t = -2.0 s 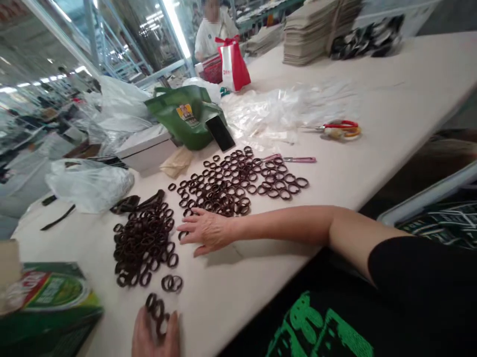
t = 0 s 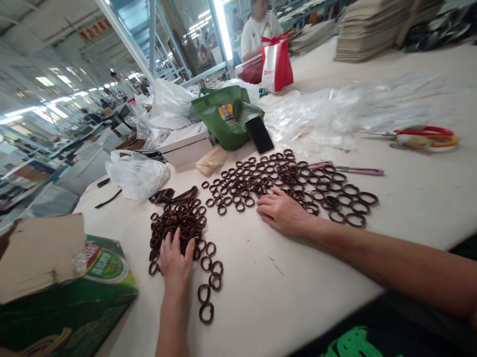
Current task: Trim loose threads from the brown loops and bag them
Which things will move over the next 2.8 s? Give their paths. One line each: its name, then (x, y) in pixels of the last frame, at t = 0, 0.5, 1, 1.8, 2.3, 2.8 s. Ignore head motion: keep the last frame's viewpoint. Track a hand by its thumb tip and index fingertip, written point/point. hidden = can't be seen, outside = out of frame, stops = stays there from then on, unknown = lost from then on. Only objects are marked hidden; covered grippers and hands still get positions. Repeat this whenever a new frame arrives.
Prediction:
left hand: (190, 239)/(177, 229) (182, 281)/(178, 264) (189, 223)/(183, 212) (193, 289)/(192, 282) (181, 283)/(180, 274) (170, 297)/(169, 294)

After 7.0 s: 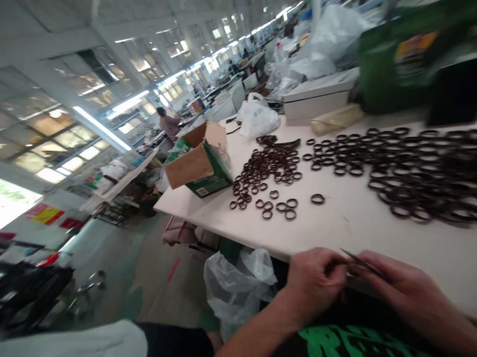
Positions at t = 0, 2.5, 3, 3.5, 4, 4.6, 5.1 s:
pink thread snips: (367, 266) hidden outside outside stops
brown loop: (347, 272) hidden hidden (376, 249) (382, 265) (381, 264) (379, 250)

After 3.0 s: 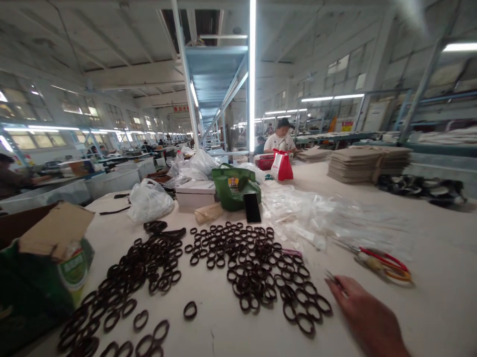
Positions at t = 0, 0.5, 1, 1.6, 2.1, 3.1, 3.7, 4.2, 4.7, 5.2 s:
pink thread snips: (336, 283) (351, 294) stops
right hand: (331, 279)/(332, 283) outside outside outside outside outside outside/(222, 341) (242, 342)/(242, 349) outside outside

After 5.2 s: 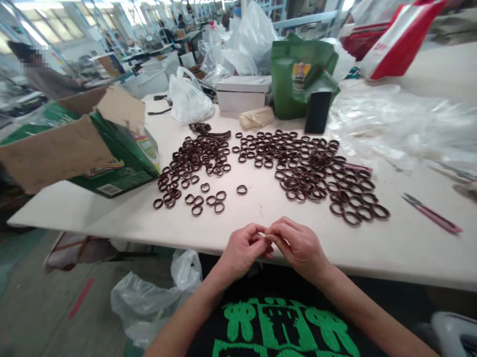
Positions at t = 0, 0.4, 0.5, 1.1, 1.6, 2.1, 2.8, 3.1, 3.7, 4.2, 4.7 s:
pink thread snips: (432, 214) (432, 214) (432, 214) (432, 214) (418, 203) (419, 206) (259, 233) (250, 237) (261, 232) (276, 225) (341, 216)
brown loop: (264, 236) (253, 230) (247, 230) (249, 232) (252, 225) (240, 240) (240, 237) (242, 237) (243, 234) (259, 236) (269, 207)
left hand: (271, 239)/(269, 236) (257, 233)/(253, 238) (255, 234)/(251, 238) (255, 237)/(248, 241) (262, 236)/(254, 238) (241, 244)/(239, 248) (241, 242)/(240, 242) (242, 241)/(240, 242) (245, 239)/(243, 241) (261, 239)/(256, 242) (269, 207)/(268, 206)
right hand: (268, 234)/(267, 241) (254, 223)/(251, 218) (247, 229)/(247, 226) (374, 178)/(367, 179) (414, 205)/(415, 207) (390, 195)/(395, 205) (256, 240)/(254, 232) (248, 244)/(251, 238) (257, 239)/(260, 237) (285, 226)/(286, 227) (400, 185)/(397, 183)

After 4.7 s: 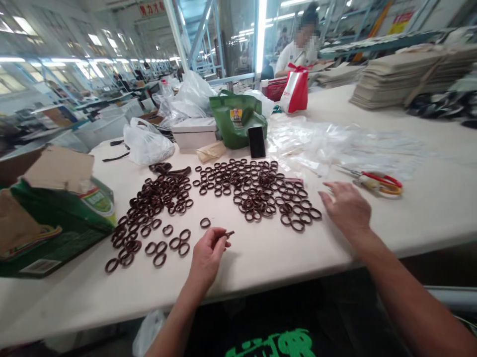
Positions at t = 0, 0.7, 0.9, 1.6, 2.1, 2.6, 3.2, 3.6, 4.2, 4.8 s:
pink thread snips: (289, 226) (344, 198) (344, 198) (344, 198) (344, 198) (344, 198) hidden hidden hidden hidden
brown loop: (228, 235) (234, 248) (240, 257) (256, 256) (256, 238) (268, 210) (259, 194) hidden hidden hidden
left hand: (227, 236)/(228, 234) (237, 253)/(229, 259) (242, 265)/(237, 269) (252, 255)/(254, 257) (243, 239)/(249, 241) (227, 253)/(230, 252) (133, 261)/(136, 256) (175, 262)/(169, 243) (148, 252)/(147, 240) (170, 224)/(170, 210)
right hand: (317, 191)/(317, 189) (241, 248)/(236, 244) (244, 256)/(236, 251) (263, 259)/(260, 258) (260, 239)/(257, 242) (268, 212)/(270, 202) (259, 196)/(256, 191) (208, 220)/(203, 216) (204, 223)/(200, 220) (207, 223)/(201, 218)

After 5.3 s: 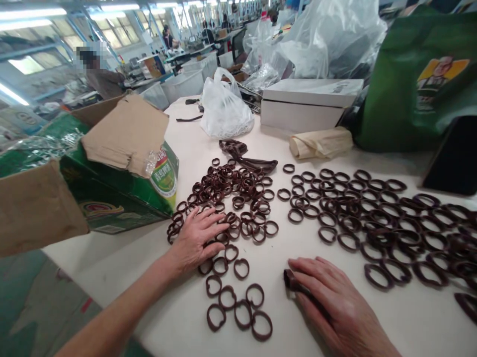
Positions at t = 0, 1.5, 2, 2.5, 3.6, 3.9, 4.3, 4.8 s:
bunch of brown fabric strips: (244, 158) (244, 158) (246, 157) (230, 116) (238, 140) stops
left hand: (222, 239)/(228, 224) (265, 211)/(267, 191) (236, 160)/(242, 147) (230, 115)/(225, 102) (381, 264)/(399, 241) (374, 253)/(385, 236) (294, 206)/(292, 190) (279, 222)/(283, 197)

